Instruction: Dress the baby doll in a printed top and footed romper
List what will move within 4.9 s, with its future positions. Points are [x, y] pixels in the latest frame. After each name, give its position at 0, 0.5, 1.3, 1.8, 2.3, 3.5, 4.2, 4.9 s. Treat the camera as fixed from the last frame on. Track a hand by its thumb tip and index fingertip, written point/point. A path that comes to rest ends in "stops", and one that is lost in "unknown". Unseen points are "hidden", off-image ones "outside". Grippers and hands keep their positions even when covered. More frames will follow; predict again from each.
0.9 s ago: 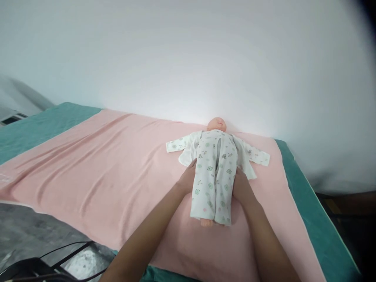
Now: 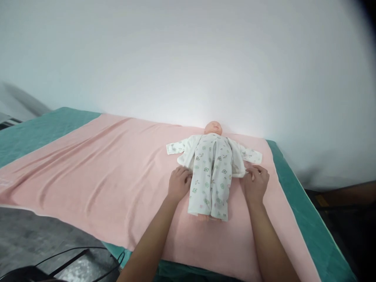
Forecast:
left hand: [189, 175]/[192, 176] [181, 159]/[178, 158] [172, 157]/[172, 158] [174, 158]/[175, 159] [175, 157]/[177, 160] [211, 132]/[211, 135] [215, 133]/[215, 132] [213, 135]/[215, 136]
right hand: [251, 173]/[247, 171] [235, 164]/[238, 166] [253, 158]/[258, 160] [226, 172]/[225, 162] [224, 175]/[220, 173] [218, 134]/[215, 134] stops

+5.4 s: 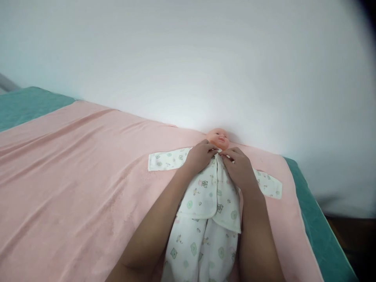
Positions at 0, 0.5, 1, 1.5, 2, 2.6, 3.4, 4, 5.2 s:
left hand: [216, 150]/[219, 152] [215, 150]/[218, 151] [214, 162]/[218, 160] [217, 165]/[217, 167] [215, 164]/[219, 165] [214, 167]/[218, 162] [208, 167]/[222, 154] [209, 163]/[220, 153] [213, 193]/[216, 189]
right hand: [225, 156]/[218, 155] [226, 157]/[218, 152] [218, 174]/[217, 171] [223, 166]/[222, 166] [218, 171]/[220, 166] [216, 174]/[219, 164] [222, 164]/[219, 154] [221, 163]/[217, 153] [218, 203]/[215, 191]

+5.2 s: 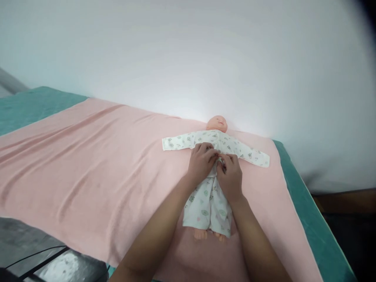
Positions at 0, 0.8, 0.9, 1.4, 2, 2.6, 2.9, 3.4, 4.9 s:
left hand: [217, 156]/[219, 154] [213, 152]/[214, 152] [214, 153]/[215, 152] [218, 154]/[221, 155] [215, 155]/[216, 153] [212, 158]/[214, 158] [212, 163]/[214, 163] [211, 175]/[215, 174] [176, 130]/[177, 128]
right hand: [221, 162]/[218, 155] [220, 159]/[220, 160] [220, 159]/[220, 160] [222, 156]/[221, 154] [216, 158]/[218, 155] [215, 162]/[217, 153] [218, 171]/[219, 162] [237, 186]/[235, 175] [264, 154]/[262, 152]

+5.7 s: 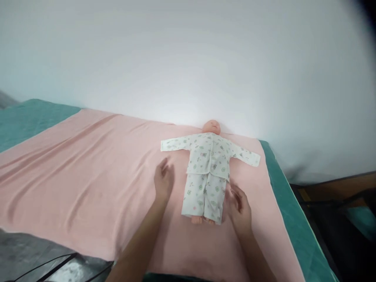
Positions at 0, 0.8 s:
left hand: [172, 169]/[167, 162] [188, 226]/[185, 228]
right hand: [231, 198]/[233, 187] [223, 239]/[218, 233]

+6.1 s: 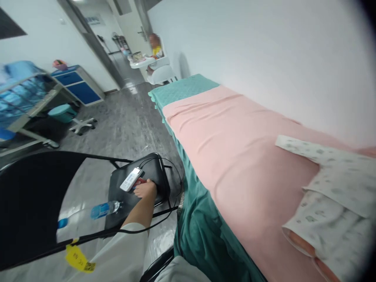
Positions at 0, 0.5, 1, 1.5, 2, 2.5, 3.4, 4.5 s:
white printed baby top: [347, 179] [347, 179] [347, 179] [352, 195] [343, 198] [344, 200] [343, 196] [349, 192]

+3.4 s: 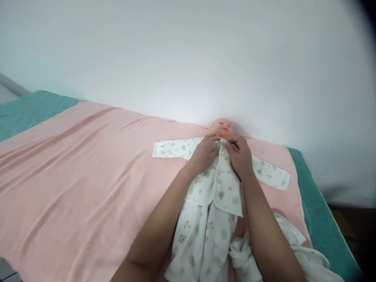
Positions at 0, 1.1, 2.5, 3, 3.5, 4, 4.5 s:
white printed baby top: [217, 174] [215, 172] [219, 159] [219, 157] [207, 158] [198, 160] [197, 162]
baby doll in printed pants: [212, 196] [212, 196] [212, 196] [212, 196] [214, 191] [218, 191] [219, 192]
left hand: [219, 147]/[224, 140] [220, 176]/[222, 175] [194, 150]/[196, 141] [175, 146]/[175, 144] [178, 146]/[177, 144] [172, 147]/[178, 140] [170, 151]/[175, 140]
right hand: [230, 144]/[228, 142] [220, 162]/[219, 168] [239, 159]/[232, 145] [250, 157]/[247, 146] [189, 151]/[188, 145] [191, 149]/[187, 143] [193, 147]/[189, 141]

